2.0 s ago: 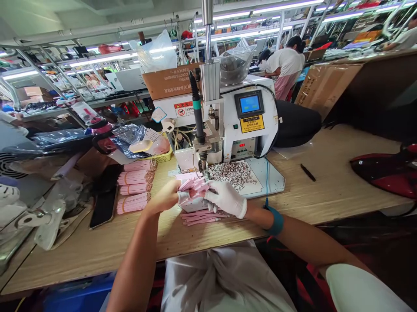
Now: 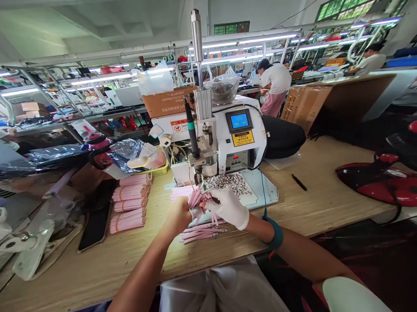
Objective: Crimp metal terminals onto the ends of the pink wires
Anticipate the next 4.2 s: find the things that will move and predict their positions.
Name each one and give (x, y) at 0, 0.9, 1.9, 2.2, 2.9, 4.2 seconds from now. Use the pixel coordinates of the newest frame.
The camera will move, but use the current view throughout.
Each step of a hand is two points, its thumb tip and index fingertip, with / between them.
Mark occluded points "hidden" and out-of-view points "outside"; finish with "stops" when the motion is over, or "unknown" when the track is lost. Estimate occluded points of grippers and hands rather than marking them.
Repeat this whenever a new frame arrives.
bunch of pink wires: (195, 199) (184, 225) (180, 219) (189, 224) (177, 229) (175, 225)
small dark snips: (214, 200) (202, 215) (208, 213) (210, 212) (215, 211) hidden
left hand: (203, 209)/(202, 214) (190, 220)/(195, 223) (191, 222)/(190, 228) (202, 224)/(201, 231) (195, 225)/(194, 234) (180, 223)/(184, 222)
right hand: (201, 201)/(204, 206) (194, 219)/(189, 215) (192, 215)/(192, 215) (199, 214)/(200, 213) (203, 214)/(203, 219) (215, 226)/(208, 229)

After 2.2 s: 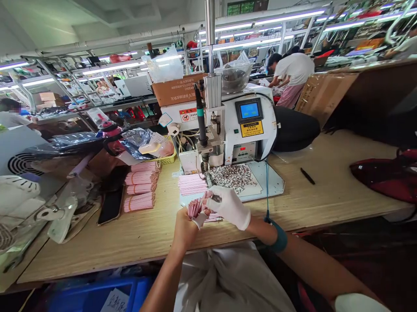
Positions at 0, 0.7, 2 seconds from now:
bunch of pink wires: (195, 208) (184, 212) (182, 209)
left hand: (208, 208)/(206, 215) (201, 209)/(199, 217) (187, 207)/(190, 206)
right hand: (205, 199)/(206, 199) (209, 199)/(208, 204) (219, 211)/(212, 214)

